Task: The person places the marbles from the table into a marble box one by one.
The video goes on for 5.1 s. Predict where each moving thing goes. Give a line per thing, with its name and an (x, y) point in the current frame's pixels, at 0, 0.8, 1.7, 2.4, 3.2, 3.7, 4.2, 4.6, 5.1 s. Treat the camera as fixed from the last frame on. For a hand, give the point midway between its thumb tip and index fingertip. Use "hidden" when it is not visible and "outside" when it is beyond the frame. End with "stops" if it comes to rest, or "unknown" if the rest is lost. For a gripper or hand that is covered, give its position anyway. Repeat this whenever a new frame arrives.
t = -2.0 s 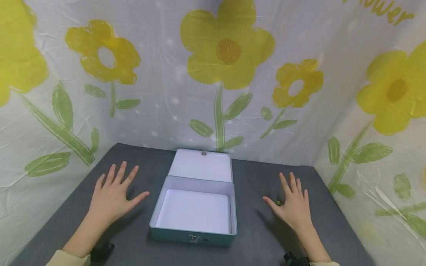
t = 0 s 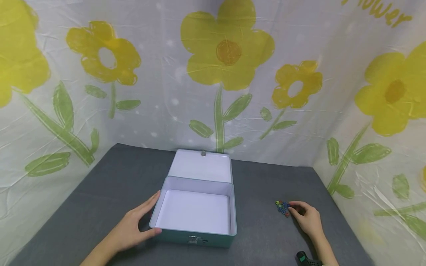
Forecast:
blue glass marble: (288, 205) (291, 200) (281, 185) (247, 183) (218, 181) (201, 183) (190, 185) (187, 192) (173, 199)
right hand: (285, 205) (288, 200) (277, 187) (246, 184) (218, 181) (204, 181) (195, 185) (193, 191) (195, 186)

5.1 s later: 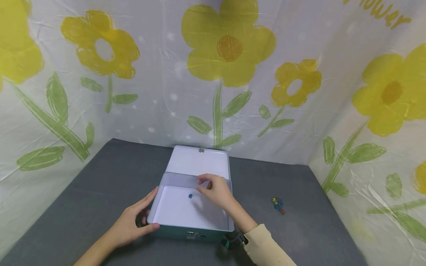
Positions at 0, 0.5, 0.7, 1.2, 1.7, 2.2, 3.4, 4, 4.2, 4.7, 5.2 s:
light blue glass marble: hidden hidden hidden hidden hidden hidden hidden (283, 204) (283, 203) (284, 199) (282, 194)
right hand: (193, 183) (198, 181) (202, 181) (213, 180) (235, 183) (255, 189) (278, 202) (280, 203) (279, 202) (281, 200) (279, 194)

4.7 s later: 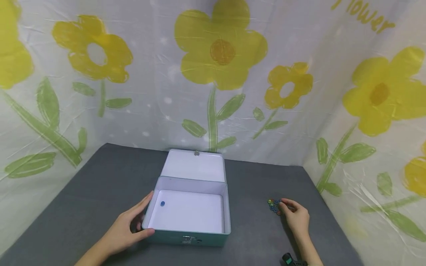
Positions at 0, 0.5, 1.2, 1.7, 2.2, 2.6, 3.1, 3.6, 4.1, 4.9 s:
light blue glass marble: (280, 200) (277, 195) (259, 187) (242, 180) (223, 174) (209, 172) (191, 177) (189, 186) (189, 192) (184, 203)
right hand: (277, 201) (275, 195) (256, 187) (238, 181) (220, 175) (206, 173) (189, 177) (187, 185) (187, 187) (197, 188)

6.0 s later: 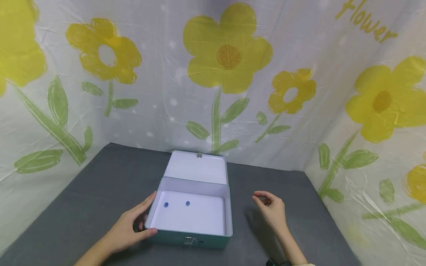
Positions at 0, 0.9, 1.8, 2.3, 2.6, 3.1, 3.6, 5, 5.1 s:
gray glass marble: hidden hidden (276, 209) (274, 210) (275, 210) (278, 205) (279, 197) (229, 178) (225, 177)
right hand: (249, 196) (272, 203) (274, 209) (271, 210) (271, 211) (276, 205) (275, 196) (227, 178) (224, 177)

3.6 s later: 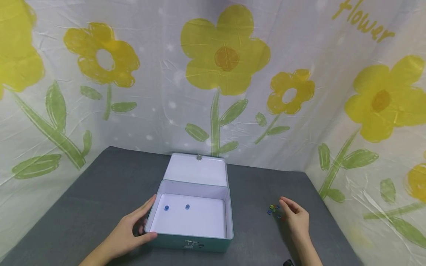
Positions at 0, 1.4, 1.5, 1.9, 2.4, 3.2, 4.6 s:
gray glass marble: (280, 199) (228, 179) (225, 179) (213, 177) (198, 179) (195, 189) (194, 205)
right hand: (276, 198) (227, 179) (223, 179) (210, 178) (195, 178) (193, 188) (215, 187)

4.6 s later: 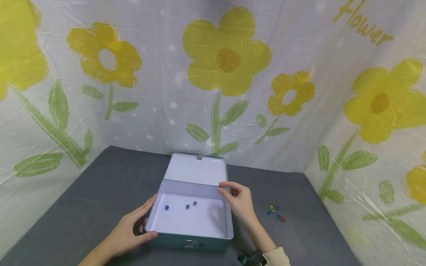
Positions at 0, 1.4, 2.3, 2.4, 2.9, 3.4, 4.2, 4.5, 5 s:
dark blue glass marble: (279, 217) hidden hidden hidden (278, 216) (278, 209) (278, 200) (271, 197) (254, 187)
right hand: (215, 187) (263, 202) (273, 211) (273, 211) (275, 215) (275, 209) (274, 199) (268, 196) (252, 187)

